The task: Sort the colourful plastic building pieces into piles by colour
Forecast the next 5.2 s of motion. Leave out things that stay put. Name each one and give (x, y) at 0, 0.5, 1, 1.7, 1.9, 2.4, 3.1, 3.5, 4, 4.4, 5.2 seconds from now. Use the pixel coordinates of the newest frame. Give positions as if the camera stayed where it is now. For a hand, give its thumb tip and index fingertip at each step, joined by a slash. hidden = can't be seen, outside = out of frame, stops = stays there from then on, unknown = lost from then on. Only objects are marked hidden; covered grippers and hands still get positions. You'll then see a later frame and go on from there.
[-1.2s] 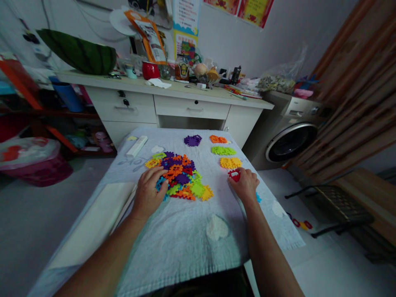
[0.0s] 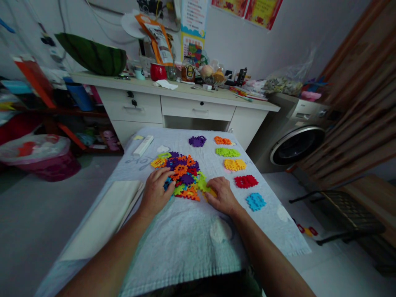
lime green square piece: (204, 186) (213, 171) (238, 148) (228, 152) hidden hidden hidden hidden hidden hidden hidden
lime green frame piece: hidden hidden (201, 177) (201, 177) (201, 177) (202, 174) (212, 158) (224, 150) hidden hidden hidden
lime green building piece: (165, 155) (165, 155) (165, 155) (165, 155) (165, 155) (165, 155) (165, 155) (165, 155) (165, 155) (163, 155) (179, 156)
left hand: (173, 181)/(175, 175) (172, 180)/(174, 174) (171, 180)/(174, 174) (173, 180)/(174, 174) (178, 183)/(175, 173) (182, 194)/(177, 172) (183, 192)/(176, 170) (181, 186)/(174, 169) (175, 180)/(168, 167) (173, 178)/(162, 164) (178, 179)/(174, 167)
right hand: (206, 194)/(206, 188) (220, 173)/(216, 176) (244, 151)/(241, 152) (232, 150)/(230, 150) (210, 168)/(208, 166) (203, 180)/(201, 169) (212, 164)/(215, 160) (224, 150)/(228, 149) (189, 153)/(190, 152) (165, 157)/(160, 151) (180, 162)/(178, 151)

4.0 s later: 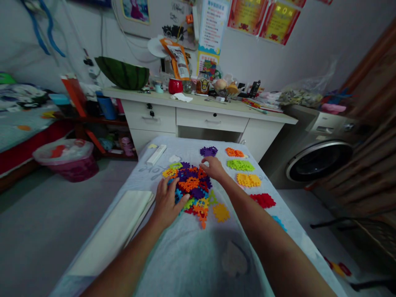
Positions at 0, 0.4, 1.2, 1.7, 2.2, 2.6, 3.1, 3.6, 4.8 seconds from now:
lime green building piece: (176, 166) (174, 166) (191, 168) (236, 160) (244, 163) hidden hidden hidden hidden
orange building piece: hidden hidden hidden hidden hidden (208, 179) (213, 184) stops
left hand: (186, 194)/(179, 180) (184, 191)/(174, 176) (189, 193)/(185, 180) (190, 194)/(186, 181) (193, 205)/(186, 184) (197, 221)/(191, 187) (195, 213)/(191, 186) (199, 212)/(192, 184) (134, 218)/(127, 209)
right hand: (201, 165)/(201, 164) (176, 168)/(172, 161) (191, 174)/(190, 163) (234, 163)/(238, 161) (243, 162)/(246, 160) (211, 193)/(210, 182) (213, 190)/(211, 189) (219, 190)/(217, 184) (216, 194)/(215, 193)

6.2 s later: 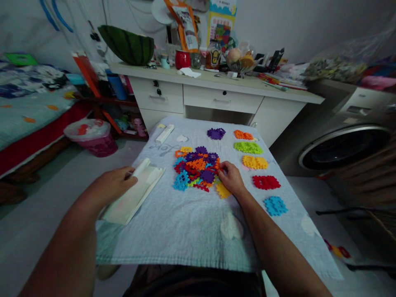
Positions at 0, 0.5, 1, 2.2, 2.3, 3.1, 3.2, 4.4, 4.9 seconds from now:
orange building piece: (218, 165) (218, 165) (217, 166) (218, 165) (218, 165) (221, 162) (224, 160) (241, 132) (245, 132)
left hand: (135, 178)/(136, 171) (122, 173)/(126, 170) (120, 173)/(124, 167) (150, 185)/(148, 178) (151, 186)/(149, 180) (189, 150)/(188, 150) (191, 152)/(190, 151) stops
right hand: (220, 172)/(219, 170) (220, 171)/(219, 170) (220, 172)/(219, 170) (219, 172)/(219, 170) (220, 172)/(219, 170) (221, 170)/(220, 160) (223, 167)/(221, 157) (246, 134)/(243, 134) (221, 153)/(217, 150)

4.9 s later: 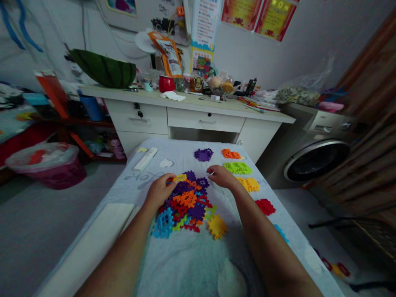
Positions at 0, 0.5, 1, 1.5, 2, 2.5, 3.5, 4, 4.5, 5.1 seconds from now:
yellow openwork piece: (180, 178) (180, 178) (180, 178) (180, 178) (180, 178) (180, 178) (180, 178) (180, 178) (182, 175) (232, 178)
purple building piece: (202, 182) (203, 180) (206, 174) (206, 157) (206, 155) hidden hidden hidden hidden hidden
purple building piece: (190, 176) (190, 176) (190, 176) (190, 176) (190, 176) (190, 175) (205, 154) (205, 154) hidden hidden
left hand: (176, 182)/(176, 179) (176, 182)/(177, 179) (176, 182)/(176, 179) (175, 182)/(176, 179) (175, 182)/(177, 179) (176, 182)/(177, 178) (175, 183)/(177, 179) (169, 177)/(170, 173) stops
right hand: (210, 178)/(206, 175) (208, 186)/(208, 178) (210, 173)/(212, 171) (210, 157)/(214, 158) (211, 160)/(213, 158) (193, 175)/(190, 171) (203, 161)/(206, 157) (190, 174)/(187, 171) (187, 175)/(185, 178) (235, 174)/(234, 177)

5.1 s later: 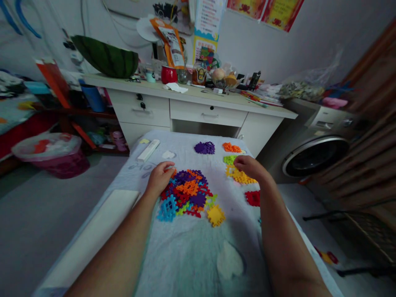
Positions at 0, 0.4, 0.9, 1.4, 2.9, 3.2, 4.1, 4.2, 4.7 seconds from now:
yellow openwork piece: (233, 169) (240, 175) hidden hidden hidden hidden hidden hidden hidden
solid yellow square piece: (216, 216) (216, 216) (216, 216) (216, 211) (249, 177) (251, 178) hidden hidden hidden
red openwork piece: hidden hidden hidden hidden hidden hidden (214, 186) (225, 185) (267, 196)
left hand: (174, 169)/(174, 165) (175, 169)/(175, 165) (175, 170)/(175, 165) (177, 171)/(177, 167) (188, 214)/(181, 185) (187, 214)/(183, 185) (191, 213)/(184, 185) (190, 211)/(184, 185) (189, 208)/(184, 186)
right hand: (236, 165)/(235, 168) (243, 169)/(240, 168) (214, 209)/(212, 191) (221, 211)/(217, 200) (254, 179)/(249, 176) (222, 185)/(219, 180) (222, 190)/(216, 182) (231, 188)/(225, 180) (271, 199)/(269, 193)

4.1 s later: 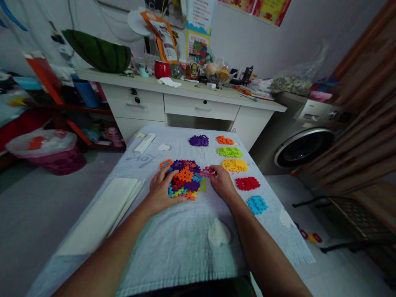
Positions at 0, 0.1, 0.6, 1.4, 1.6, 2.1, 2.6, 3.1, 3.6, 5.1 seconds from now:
red openwork piece: (205, 172) (216, 171) (254, 180) (250, 182) hidden hidden hidden hidden hidden hidden
orange openwork piece: hidden hidden hidden (186, 174) (185, 178) (186, 179) (225, 143) (226, 141) (227, 139) hidden
right hand: (214, 177)/(208, 169) (222, 175)/(216, 168) (258, 184)/(257, 179) (189, 184)/(187, 168) (186, 185)/(184, 176) (190, 181)/(187, 178) (225, 145)/(227, 146) unknown

